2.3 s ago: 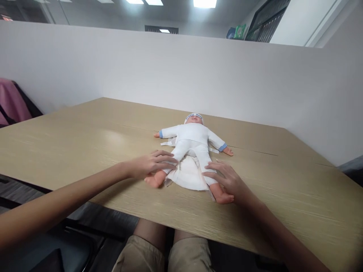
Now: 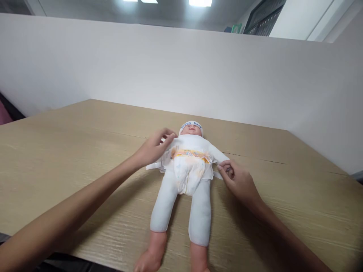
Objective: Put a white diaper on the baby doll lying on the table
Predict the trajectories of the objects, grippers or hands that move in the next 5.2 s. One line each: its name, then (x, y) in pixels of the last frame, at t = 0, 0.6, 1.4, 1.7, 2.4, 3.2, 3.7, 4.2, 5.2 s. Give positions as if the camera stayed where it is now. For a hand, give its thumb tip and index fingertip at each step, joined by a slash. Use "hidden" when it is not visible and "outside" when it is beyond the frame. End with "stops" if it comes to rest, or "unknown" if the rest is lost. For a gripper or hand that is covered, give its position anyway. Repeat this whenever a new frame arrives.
white diaper: (189, 169) (190, 175) (189, 176) (190, 176) (182, 171) (187, 174) (186, 173) (181, 170) (189, 169)
left hand: (176, 135)/(178, 139) (212, 172)/(208, 158) (208, 171)/(207, 157) (207, 165)/(207, 148) (163, 162)/(157, 161) (179, 148)/(177, 158) (175, 150)/(174, 150) (169, 156)/(169, 156) (181, 186)/(171, 188)
right hand: (218, 165)/(220, 167) (219, 171)/(226, 180) (207, 163)/(204, 158) (208, 173)/(200, 156) (172, 157)/(171, 155) (173, 155)/(171, 138) (176, 151)/(172, 142) (189, 160)/(180, 149) (191, 196)/(189, 187)

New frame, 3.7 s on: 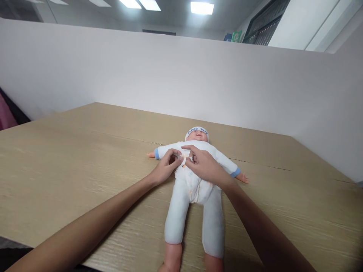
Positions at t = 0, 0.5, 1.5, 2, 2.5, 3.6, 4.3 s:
left hand: (184, 157)/(182, 156) (181, 164)/(180, 163) (191, 194)/(182, 196) (190, 193)/(188, 194) (190, 191)/(182, 185) (191, 185)/(189, 182) (192, 187)/(189, 183)
right hand: (186, 158)/(181, 149) (201, 168)/(191, 157) (202, 204)/(200, 195) (202, 205)/(203, 197) (207, 195)/(214, 190) (207, 192)/(211, 198) (206, 192)/(212, 202)

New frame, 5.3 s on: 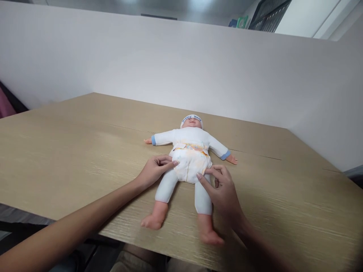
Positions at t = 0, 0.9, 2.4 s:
baby doll in white outfit: (190, 149) (192, 151) outside
white diaper: (190, 162) (192, 165) outside
left hand: (179, 162)/(176, 164) (172, 140)/(172, 132) outside
right hand: (199, 173)/(201, 174) (213, 148)/(215, 145) outside

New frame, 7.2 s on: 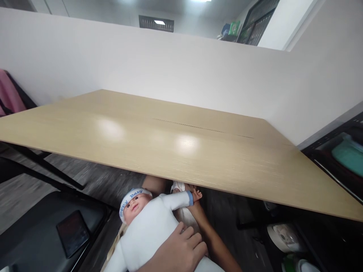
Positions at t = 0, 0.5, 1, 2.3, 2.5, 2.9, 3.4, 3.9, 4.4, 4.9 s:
baby doll in white outfit: (158, 240) (155, 239) (156, 239) (152, 264) (192, 258) (197, 203) (192, 173) (186, 146) (189, 132) (190, 128)

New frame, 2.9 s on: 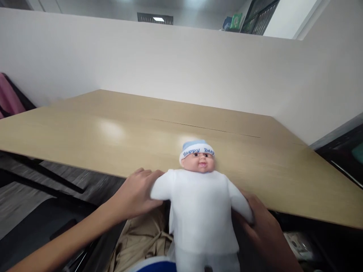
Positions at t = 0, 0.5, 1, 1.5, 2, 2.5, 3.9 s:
baby doll in white outfit: (202, 223) (195, 187) (188, 149) (190, 132) (192, 128) stops
left hand: (162, 194)/(166, 178) (157, 169)/(157, 160) (165, 139)/(159, 137) (172, 125)/(166, 124) (174, 122)/(168, 118) (172, 122)/(168, 116) (170, 219)/(175, 198)
right hand: (235, 207)/(233, 190) (231, 185)/(230, 171) (211, 146)/(213, 146) (208, 132)/(211, 132) (208, 128)/(214, 127) (210, 129)/(214, 128) (216, 216)/(217, 205)

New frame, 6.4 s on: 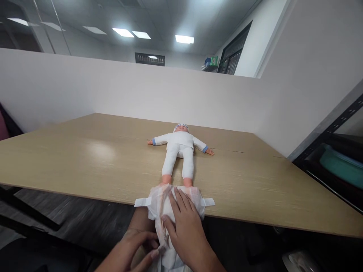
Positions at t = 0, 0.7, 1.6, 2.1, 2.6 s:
baby doll in white outfit: (180, 144) (180, 144) (181, 136) (177, 136) (177, 138)
white diaper: (174, 223) (174, 214) (174, 185) (176, 175) (176, 170)
right hand: (166, 216)/(168, 192) (167, 219)/(168, 194) (170, 177)/(170, 166) (172, 150)/(170, 146) (177, 146)/(178, 143)

